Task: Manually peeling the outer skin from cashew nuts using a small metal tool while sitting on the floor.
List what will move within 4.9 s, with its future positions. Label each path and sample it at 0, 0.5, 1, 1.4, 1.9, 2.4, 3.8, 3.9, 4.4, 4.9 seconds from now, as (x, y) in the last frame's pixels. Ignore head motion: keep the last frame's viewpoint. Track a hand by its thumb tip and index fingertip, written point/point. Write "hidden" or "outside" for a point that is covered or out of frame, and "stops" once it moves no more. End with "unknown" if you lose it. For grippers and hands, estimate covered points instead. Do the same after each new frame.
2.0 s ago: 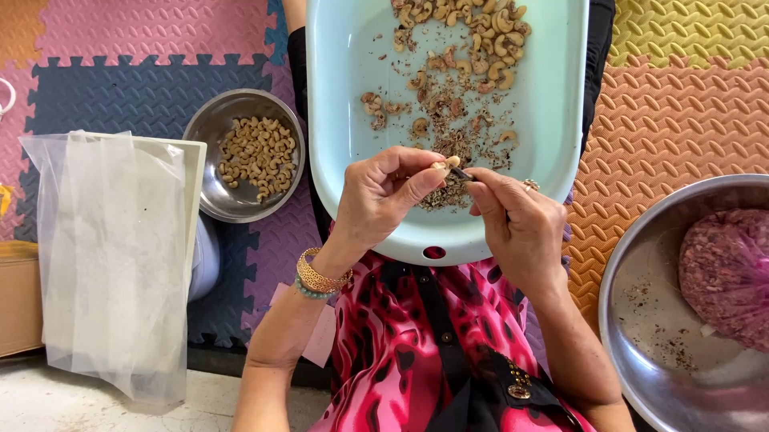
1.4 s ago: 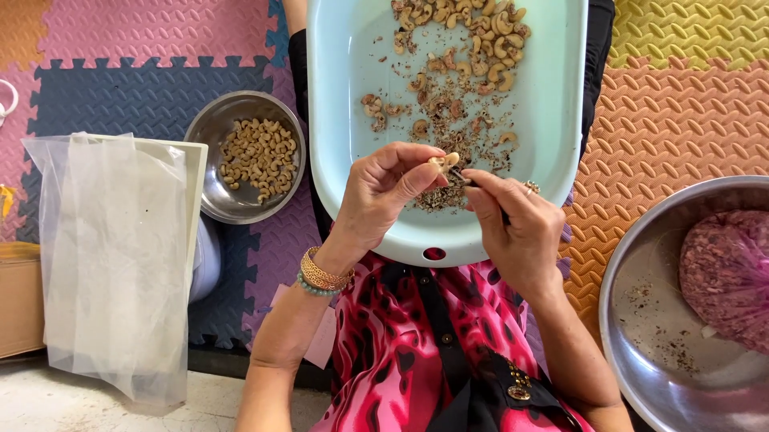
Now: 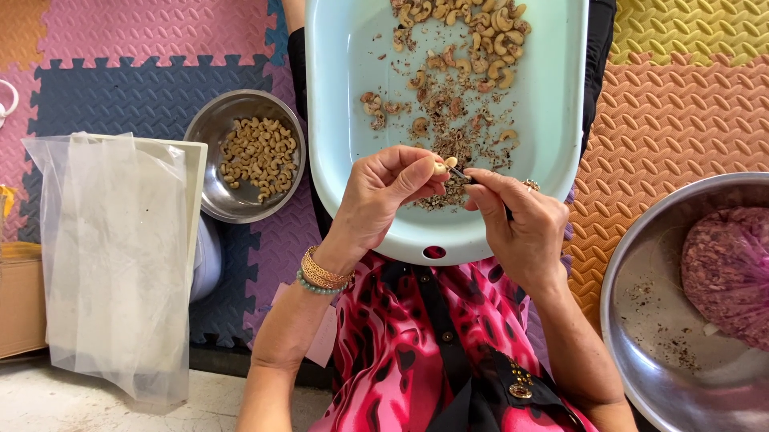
small knife with black handle: (466, 179) (464, 180) (482, 181) (467, 185) (466, 183) (466, 180) (466, 185) (466, 185) (473, 183) (473, 183)
left hand: (431, 160)/(440, 160) (434, 167)/(440, 159) (444, 179)/(452, 166) (435, 163)/(442, 155) (437, 162)/(443, 149) (435, 163)/(442, 155) (425, 154)/(436, 168) (428, 156)/(437, 168) (431, 159)/(439, 167) (434, 164)/(440, 155)

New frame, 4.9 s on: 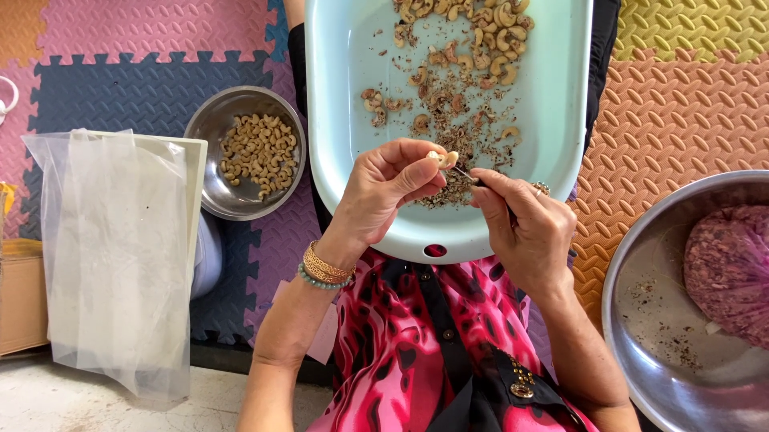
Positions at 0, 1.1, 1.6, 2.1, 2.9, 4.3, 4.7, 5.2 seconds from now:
small knife with black handle: (475, 181) (470, 174) (487, 173) (480, 171) (479, 162) (478, 161) (496, 171) (492, 173)
pale cashew nut: (443, 160) (448, 157) (452, 160) (450, 158) (452, 163) (452, 170) (453, 178) (449, 172)
left hand: (435, 162)/(441, 153) (440, 164)/(443, 151) (433, 161)/(445, 156) (435, 165)/(447, 159) (442, 174)/(445, 162) (436, 172)/(447, 170) (451, 192)/(451, 170) (432, 174)/(443, 160)
right hand: (482, 184)/(476, 175) (473, 177)/(475, 166) (468, 175)/(478, 159) (487, 181)/(477, 161) (487, 171)/(477, 153) (487, 172)/(478, 152) (475, 173)/(474, 155) (495, 175)/(472, 163)

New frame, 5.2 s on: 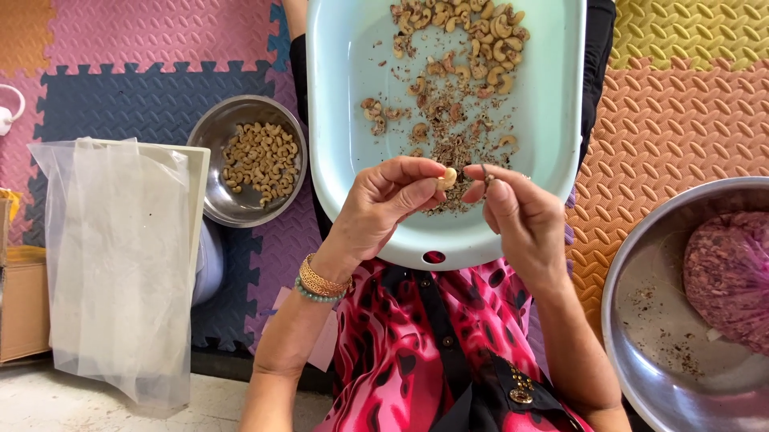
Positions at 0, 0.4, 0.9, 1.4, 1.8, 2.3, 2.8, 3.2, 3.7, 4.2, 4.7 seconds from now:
small knife with black handle: (489, 181) (489, 186) (499, 197) (489, 209) (486, 212) (464, 214) (461, 213) (459, 211) (457, 204) (436, 227) (449, 211)
pale cashew nut: (447, 180) (449, 181) (465, 193) (452, 206) (441, 200) (436, 195) (433, 198) (435, 198) (434, 199) (399, 220) (411, 193)
left hand: (431, 182)/(441, 168) (430, 179)/(443, 167) (450, 201)/(453, 185) (454, 226)/(456, 187) (445, 219)/(445, 187) (441, 209)/(442, 183) (439, 214)/(440, 185) (438, 218)/(439, 183) (436, 218)/(437, 182) (404, 241)/(400, 205) (417, 210)/(420, 183)
right hand: (492, 183)/(470, 171) (475, 189)/(471, 164) (469, 193)/(470, 183) (466, 198)/(466, 190) (476, 219)/(469, 184) (470, 221)/(463, 205) (466, 218)/(461, 205) (464, 215)/(459, 201) (465, 205)/(459, 190) (449, 239)/(437, 218) (461, 226)/(451, 204)

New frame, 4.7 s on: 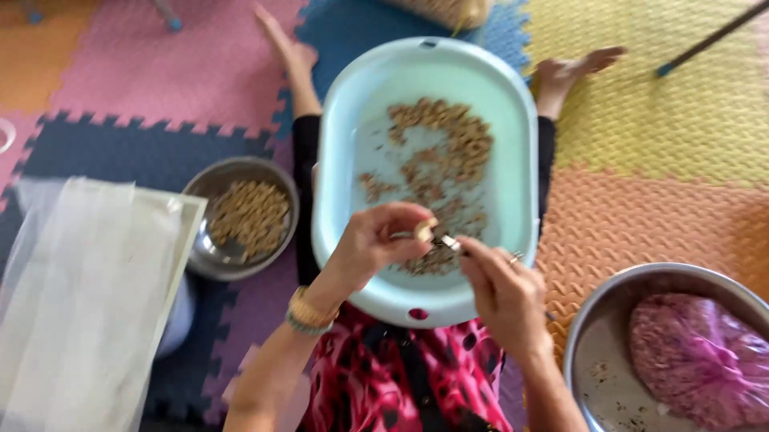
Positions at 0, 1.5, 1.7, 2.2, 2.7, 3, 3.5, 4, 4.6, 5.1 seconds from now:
small knife with black handle: (457, 247) (466, 223) (468, 223) (463, 228) (458, 219) (499, 201) (492, 203) (487, 209) (466, 231) (463, 232)
pale cashew nut: (424, 229) (441, 210) (446, 210) (451, 212) (447, 208) (364, 165) hidden hidden hidden hidden
cashew nut with brown skin patches: (425, 189) (425, 189) (425, 189) (425, 189) (425, 189) (425, 189) (425, 189) (422, 190) (445, 218) (443, 213)
left hand: (428, 245)/(432, 220) (451, 233)/(447, 197) (454, 233)/(449, 198) (451, 232)/(450, 200) (445, 226)/(443, 198) (368, 174)/(360, 157) (344, 165)/(345, 151) (425, 199)/(429, 186) (448, 235)/(455, 206) (445, 231)/(451, 202)
right hand: (467, 262)/(459, 242) (470, 227)/(461, 212) (473, 226)/(461, 213) (467, 232)/(458, 218) (464, 224)/(460, 208) (505, 215)/(501, 199) (493, 210)/(495, 197) (489, 216)/(487, 204) (469, 237)/(460, 226) (466, 238)/(457, 227)

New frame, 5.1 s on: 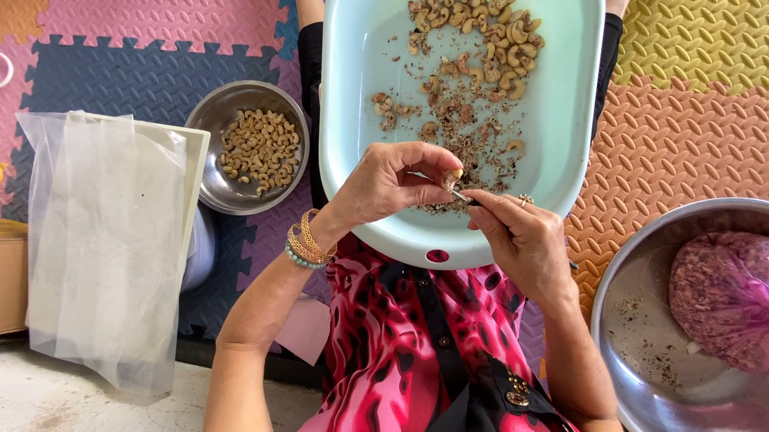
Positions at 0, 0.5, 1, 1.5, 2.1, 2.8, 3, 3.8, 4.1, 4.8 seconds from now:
small knife with black handle: (471, 200) (469, 199) (466, 199) (461, 177) (462, 172) (453, 163) (471, 160) (465, 161) (465, 155) (460, 169)
cashew nut with brown skin patches: (452, 178) (451, 177) (451, 180) (444, 159) (446, 152) (440, 150) (437, 147) (443, 151) stops
left hand: (451, 200)/(459, 166) (452, 198)/(456, 166) (450, 200)/(456, 170) (447, 179)/(447, 152) (448, 168)/(448, 141) (439, 162)/(442, 144) (440, 160)/(441, 137) (443, 164)/(446, 139) (446, 163)/(447, 137) (447, 169)/(446, 139)
right hand: (475, 207)/(464, 194) (473, 205)/(464, 190) (469, 203)/(460, 193) (467, 183)/(458, 171) (466, 177)/(457, 168) (462, 168)/(454, 155) (475, 166)/(466, 158) (471, 164)/(462, 162) (473, 160)/(460, 162) (463, 175)/(457, 164)

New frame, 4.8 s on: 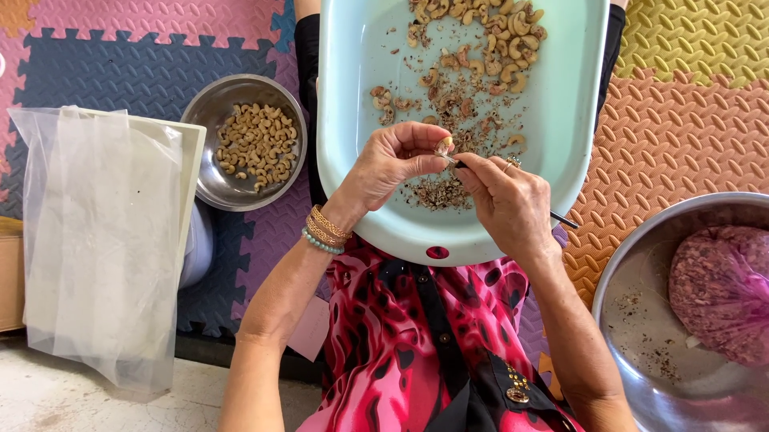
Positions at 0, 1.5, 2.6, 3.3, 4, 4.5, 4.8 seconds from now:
small knife with black handle: (460, 164) (455, 158) (455, 159) (452, 151) (470, 147) (466, 151) (464, 152)
left hand: (447, 164)/(447, 134) (442, 157)/(439, 128) (440, 155)/(437, 127) (435, 146)/(433, 127) (439, 153)/(439, 123) stops
right hand: (463, 170)/(458, 159) (461, 165)/(455, 152) (460, 164)/(453, 156) (459, 157)/(455, 149) (471, 150)/(466, 140) (470, 155)/(461, 147) (469, 157)/(460, 149)

